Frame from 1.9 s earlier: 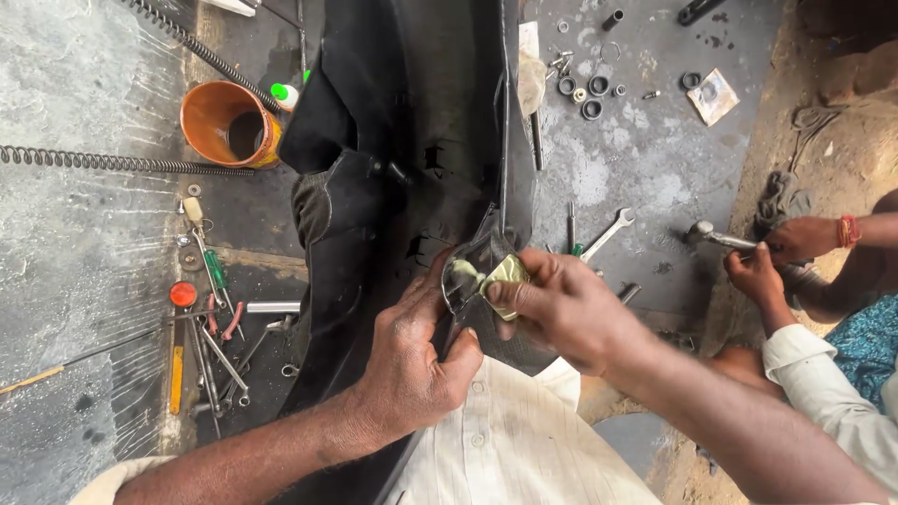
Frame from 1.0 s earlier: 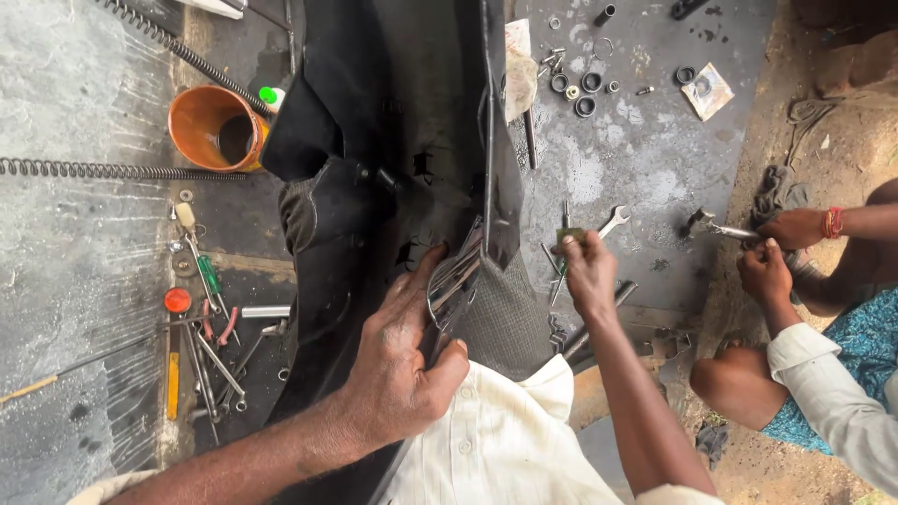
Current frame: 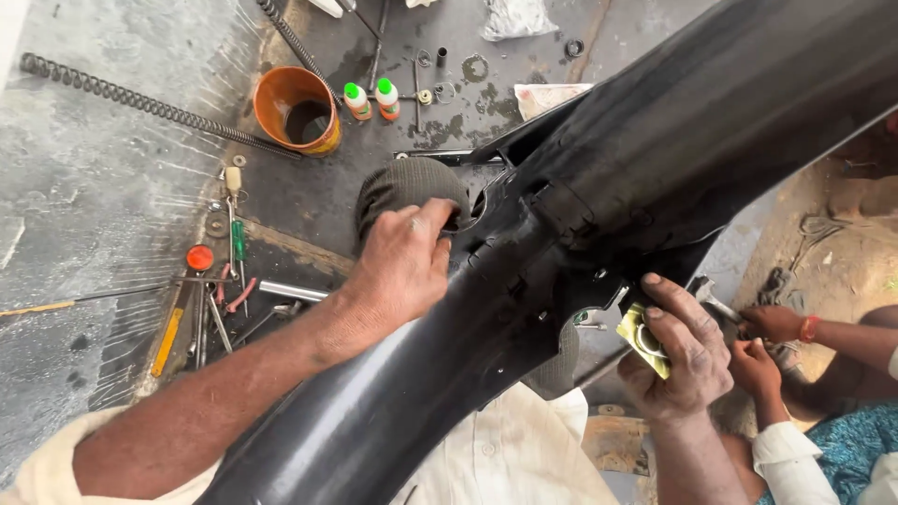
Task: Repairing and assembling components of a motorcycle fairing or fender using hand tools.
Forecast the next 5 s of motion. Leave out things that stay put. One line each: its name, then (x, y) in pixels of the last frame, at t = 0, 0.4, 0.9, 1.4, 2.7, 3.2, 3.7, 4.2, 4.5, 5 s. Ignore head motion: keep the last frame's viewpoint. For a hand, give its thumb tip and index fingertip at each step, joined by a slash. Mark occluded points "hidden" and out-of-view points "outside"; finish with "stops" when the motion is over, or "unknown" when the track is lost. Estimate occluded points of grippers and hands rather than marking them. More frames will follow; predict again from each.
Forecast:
black motorcycle fender: (530, 245) (552, 232) (532, 234) (540, 234) (558, 210) (554, 198) (537, 195) (523, 210) (541, 270) (510, 215)
small yellow-green grease packet: (643, 341) (609, 318) hidden hidden hidden hidden hidden hidden (683, 329) (646, 287)
left hand: (443, 240)/(452, 210) (477, 241)/(491, 199) (537, 273)/(545, 239) (547, 247)/(548, 227) (555, 275)/(558, 246) (555, 256)/(562, 223) (570, 253)/(564, 221) (558, 240)/(565, 213) (544, 192)/(537, 184) (439, 190)/(454, 173)
right hand: (633, 319)/(653, 315) (619, 334)/(615, 305) (541, 274)/(540, 246) (555, 264)/(556, 240) (572, 280)/(575, 264) (582, 284)/(585, 271) (567, 258)/(572, 245) (572, 259)/(577, 248) (638, 352)/(639, 340) (624, 279)/(624, 285)

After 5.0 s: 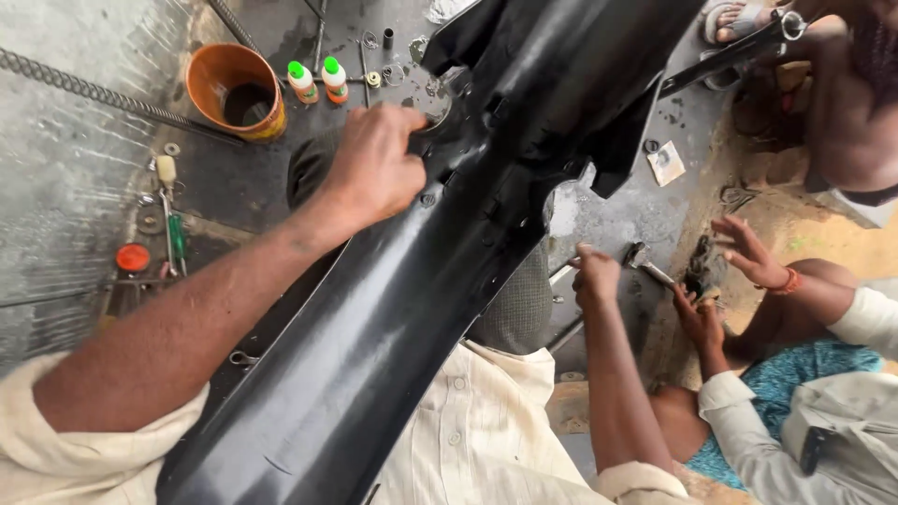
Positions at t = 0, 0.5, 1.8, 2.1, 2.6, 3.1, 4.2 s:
black motorcycle fender: (477, 175) (480, 157) (497, 129) (491, 131) (473, 141) (435, 108) (407, 120)
small yellow-green grease packet: (602, 248) (580, 237) stops
small black rubber grommet: hidden (590, 242) (555, 201) (549, 202) hidden hidden hidden
left hand: (406, 155)/(419, 138) (429, 171)/(419, 167) (435, 152)/(450, 135) (425, 161)/(429, 158) (394, 161)/(395, 151) (371, 167)/(348, 154) (415, 277)/(415, 243)
right hand: (579, 246)/(580, 253) (597, 251)/(593, 232) (555, 206)/(562, 188) (552, 206)/(558, 189) (551, 223)/(555, 217) (517, 214)/(526, 203) (503, 235)/(506, 193)

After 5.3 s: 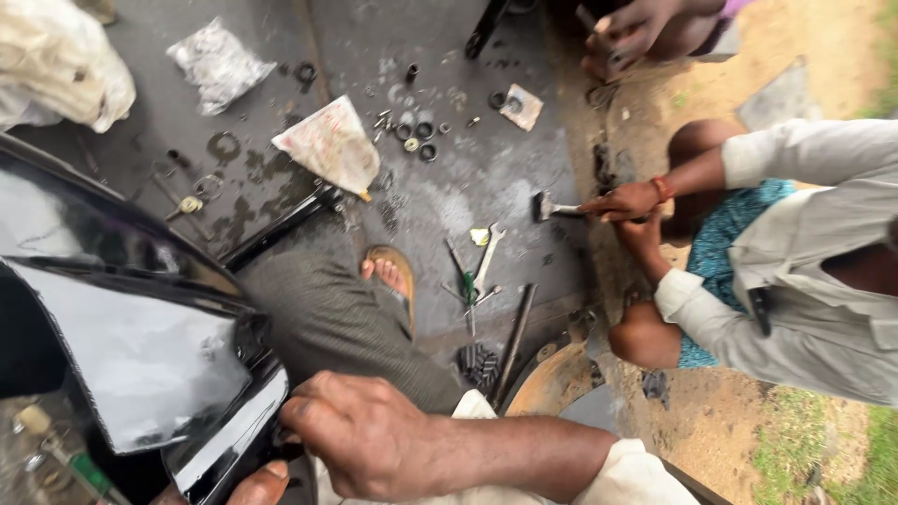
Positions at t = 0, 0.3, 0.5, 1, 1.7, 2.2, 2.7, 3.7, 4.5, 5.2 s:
black motorcycle fender: (140, 358) (146, 361) (183, 358) (200, 359) (215, 362) (219, 360) (239, 358) (238, 357) (250, 360) (239, 370)
right hand: (310, 442)/(292, 418) (324, 448)/(297, 420) (343, 431)/(311, 413) (332, 411)/(327, 395) (348, 443)/(314, 425) (363, 424)/(326, 419) (358, 405)/(346, 410) (368, 410)/(342, 415) (359, 429)/(345, 425) (341, 441)/(332, 428)

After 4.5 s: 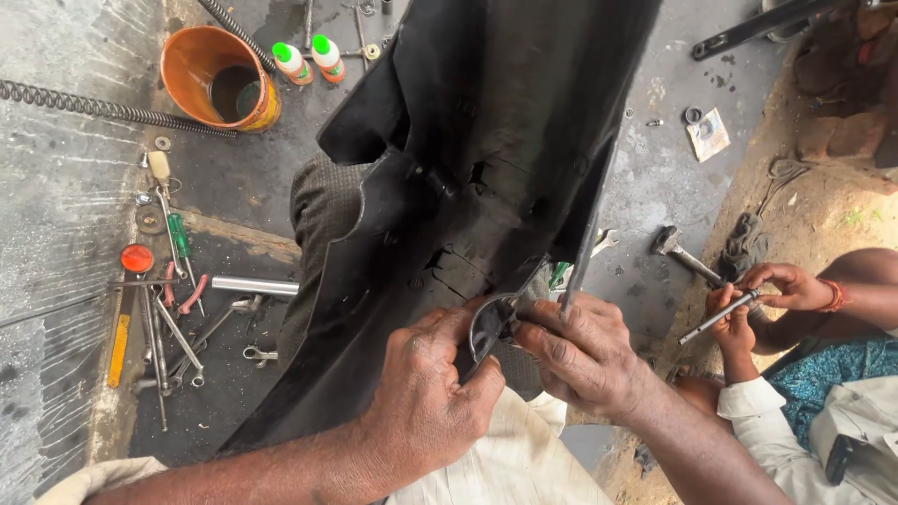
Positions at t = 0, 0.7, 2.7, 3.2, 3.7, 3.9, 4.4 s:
black motorcycle fender: (460, 224) (447, 228) (421, 162) (474, 183) (468, 193) (473, 225) (485, 237)
left hand: (496, 356)/(500, 306) (494, 348)/(482, 342) unknown
right hand: (517, 339)/(516, 329) (495, 341)/(503, 325) (460, 309)/(429, 276) (501, 340)/(498, 330) (522, 348)/(543, 324) (531, 345)/(542, 314) (524, 357)/(524, 317)

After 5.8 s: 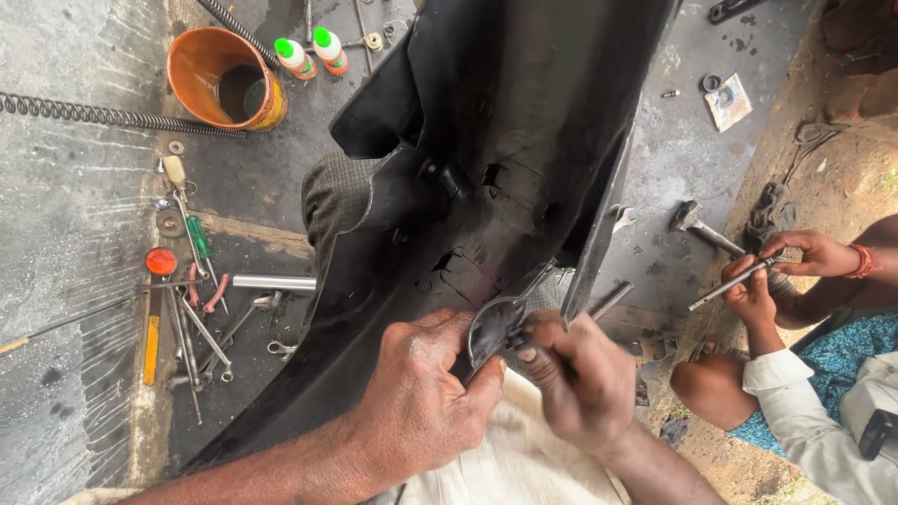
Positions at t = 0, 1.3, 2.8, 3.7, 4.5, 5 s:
left hand: (501, 366)/(493, 353) (491, 358)/(483, 359) (497, 355)/(496, 349) (495, 360)/(490, 352) (506, 355)/(493, 357) (504, 346)/(492, 359)
right hand: (520, 350)/(534, 337) (511, 356)/(532, 329) (513, 344)/(516, 332) (508, 340)/(516, 335) (504, 356)/(509, 333) (511, 363)/(535, 328)

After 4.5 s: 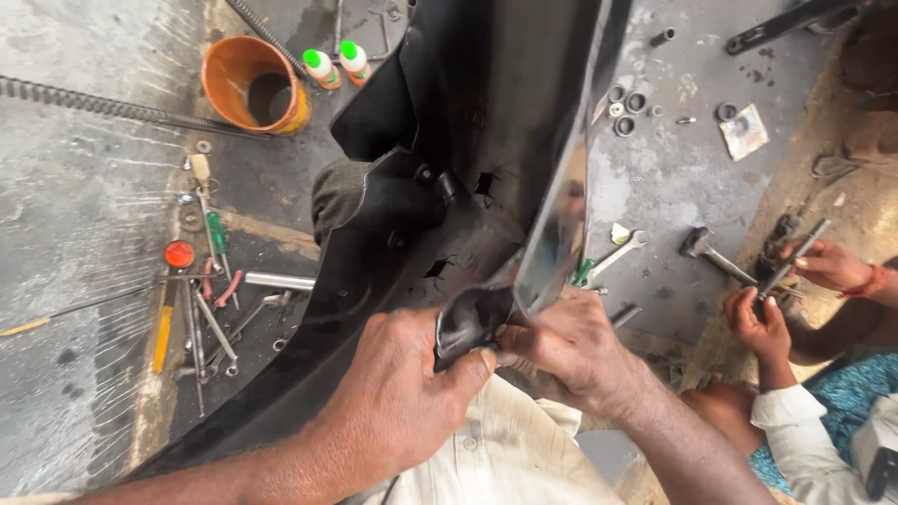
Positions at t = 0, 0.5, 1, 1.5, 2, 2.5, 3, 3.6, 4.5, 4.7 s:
black motorcycle fender: (460, 231) (468, 231) (463, 230) (465, 224) (462, 226) (458, 227) (459, 228) (466, 229) (432, 232) (429, 231)
left hand: (484, 362)/(472, 364) (483, 353)/(471, 365) (480, 355)/(466, 374) (467, 364)/(455, 382) (476, 362)/(469, 369) (479, 358)/(466, 362) (478, 357)/(460, 379) (474, 372)/(479, 362) (458, 362)/(442, 350) (446, 360)/(429, 360)
right hand: (483, 364)/(489, 340) (490, 372)/(516, 338) (512, 363)/(499, 350) (504, 348)/(498, 332) (496, 349)/(511, 338) (502, 342)/(506, 336) (498, 366)/(491, 345) (509, 348)/(520, 341) (467, 354)/(488, 334) (481, 350)/(468, 348)

